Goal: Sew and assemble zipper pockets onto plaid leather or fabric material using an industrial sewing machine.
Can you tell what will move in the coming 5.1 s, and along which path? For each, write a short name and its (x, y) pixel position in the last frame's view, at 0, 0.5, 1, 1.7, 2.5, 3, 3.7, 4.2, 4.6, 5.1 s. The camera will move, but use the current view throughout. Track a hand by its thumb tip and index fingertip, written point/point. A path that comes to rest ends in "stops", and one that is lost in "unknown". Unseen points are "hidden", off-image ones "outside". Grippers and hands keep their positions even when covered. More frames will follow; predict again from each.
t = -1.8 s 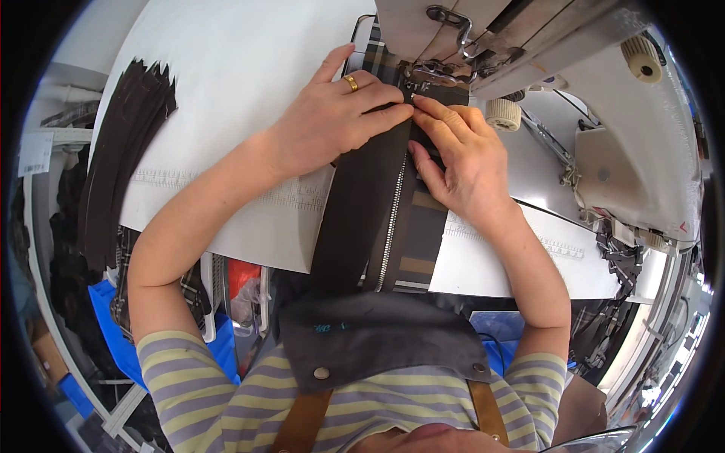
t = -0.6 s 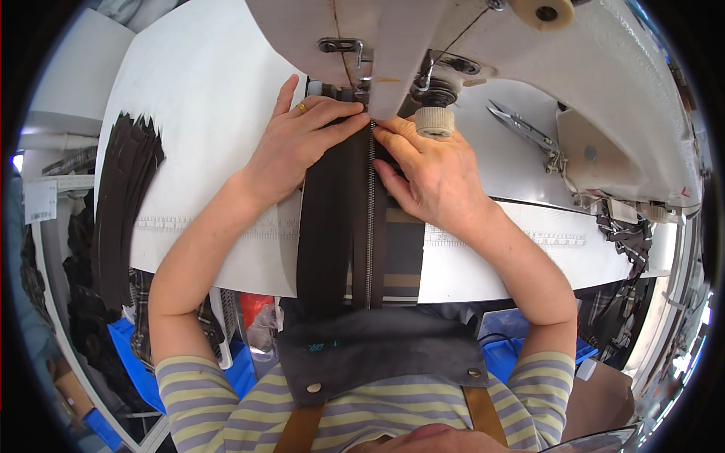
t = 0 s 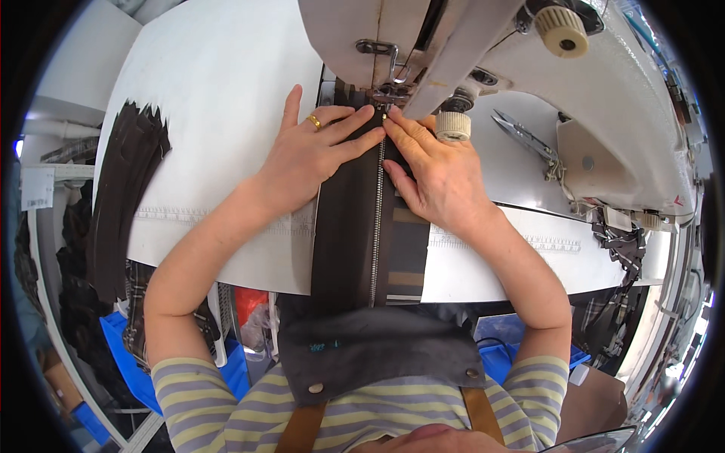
left hand: (332, 151)/(377, 133) (328, 151)/(375, 132) (324, 150)/(376, 130) (331, 147)/(381, 126) (322, 144)/(377, 123) (342, 149)/(381, 124) (348, 152)/(381, 124) (339, 146)/(383, 129) (344, 143)/(383, 124) (338, 280)/(357, 259)
right hand: (390, 164)/(398, 138) (387, 164)/(399, 141) (394, 165)/(400, 120) (639, 192)/(672, 176) (618, 200)/(626, 184) (426, 130)/(396, 106) (438, 124)/(450, 125) (450, 125)/(460, 125) (436, 144)/(414, 129) (405, 306)/(384, 292)

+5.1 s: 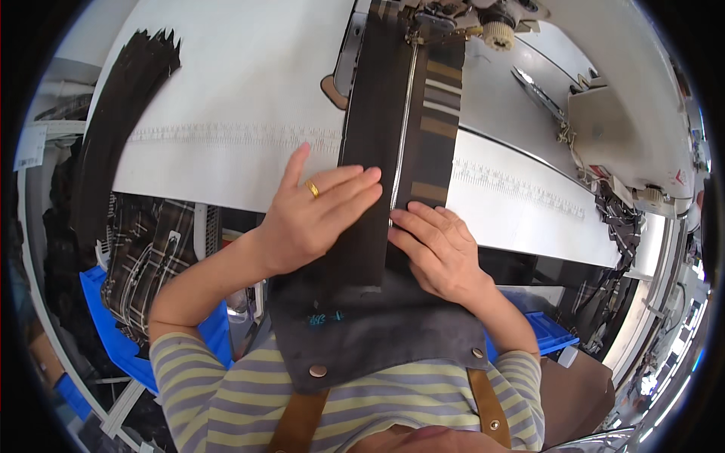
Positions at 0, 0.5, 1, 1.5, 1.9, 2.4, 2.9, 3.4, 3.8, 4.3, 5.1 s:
plaid fabric panel with zipper and dark strip: (399, 142) (402, 146) (403, 151) (400, 155) (400, 153) (397, 152) (397, 144) (398, 143) (396, 143) (398, 141) (401, 119)
left hand: (346, 211)/(370, 188) (361, 211)/(374, 187) (363, 223)/(372, 198) (333, 215)/(370, 198) (332, 212)/(371, 195) (343, 218)/(372, 198) (334, 222)/(367, 199) (386, 98)/(400, 65) (398, 104)/(413, 76) (380, 115)/(395, 64) (383, 105)/(394, 65)
right hand: (413, 249)/(396, 227) (399, 241)/(390, 221) (387, 244)/(384, 218) (409, 257)/(401, 239) (406, 259)/(395, 239) (387, 258)/(382, 240) (400, 237)/(386, 210) (397, 242)/(383, 216) (397, 247)/(381, 221) (395, 251)/(381, 222) (401, 217)/(394, 170)

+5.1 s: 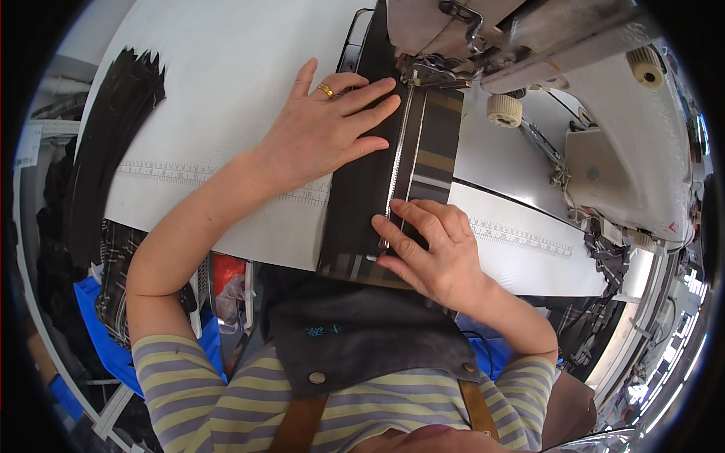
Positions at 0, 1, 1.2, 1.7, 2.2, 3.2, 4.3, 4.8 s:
plaid fabric panel with zipper and dark strip: (392, 164) (386, 163) (385, 160) (387, 144) (393, 144) (390, 144) (389, 144) (381, 146)
left hand: (374, 146)/(388, 104) (376, 128)/(398, 99) (375, 129)/(397, 111) (389, 103)/(402, 94) (388, 101)/(400, 91) (387, 100)/(401, 95) (385, 104)/(394, 92) (383, 98)/(396, 86)
right hand: (387, 261)/(382, 220) (410, 154)/(403, 121) (415, 158)/(403, 129) (426, 130)/(413, 105) (436, 88)/(439, 100) (438, 81)/(436, 100) (429, 116)/(421, 99) (421, 112)/(415, 101)

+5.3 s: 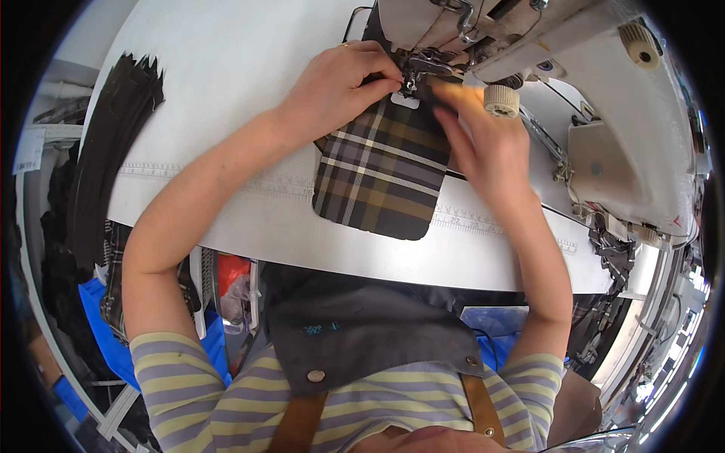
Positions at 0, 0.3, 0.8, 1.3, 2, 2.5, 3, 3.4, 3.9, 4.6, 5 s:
plaid fabric panel with zipper and dark strip: (387, 142) (390, 131) (386, 119) (393, 123) (393, 125) (394, 129) (387, 142) (386, 134) stops
right hand: (431, 126)/(429, 102) (383, 207)/(378, 171) (371, 171)/(369, 154) (383, 187)/(380, 171) (380, 178)/(378, 169) (381, 192)/(374, 175) (437, 125)/(407, 99) (436, 112)/(409, 87) (437, 106)/(412, 82) (436, 105)/(429, 87) (435, 105)/(427, 84)

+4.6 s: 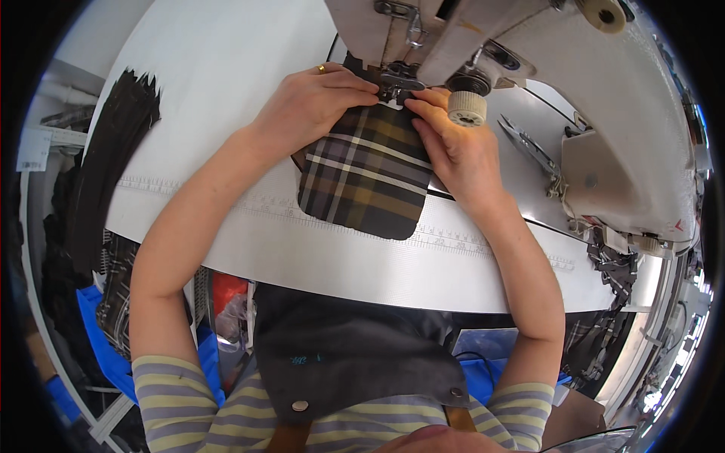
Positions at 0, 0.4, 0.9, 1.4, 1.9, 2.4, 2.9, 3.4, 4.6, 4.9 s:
right hand: (421, 123)/(413, 105) (420, 123)/(411, 103) (659, 231)/(677, 224) (683, 252)/(680, 242) (688, 240)/(692, 238) (683, 238)/(688, 234) (683, 236)/(687, 232) (689, 236)/(688, 230) (693, 231)/(687, 229) unknown

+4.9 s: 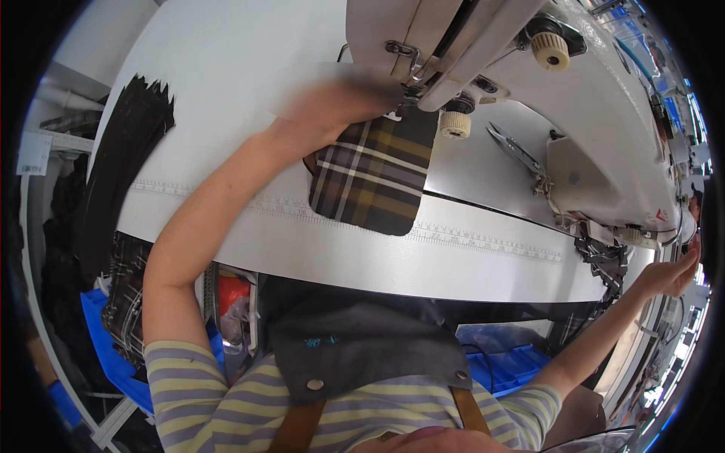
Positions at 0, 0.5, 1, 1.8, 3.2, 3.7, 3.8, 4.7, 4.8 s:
plaid fabric panel with zipper and dark strip: (373, 156) (371, 153) (277, 65) (388, 206) (382, 220) (381, 223) (382, 223) (297, 285) (292, 288)
left hand: (354, 112)/(373, 111) (373, 61)/(373, 57) (172, 19)/(179, 13) (372, 301)/(398, 250) (376, 210)/(375, 197) (378, 211)/(378, 197) (358, 268)/(358, 256) (265, 333)/(268, 318) (263, 340)/(267, 324)
right hand: (694, 253)/(695, 240) (490, 134)/(496, 116) (495, 132)/(503, 114) (432, 136)/(451, 96) (407, 237)/(401, 214) (406, 234)/(406, 214) (411, 239)/(409, 218) (292, 327)/(292, 320) (289, 328)/(289, 315)

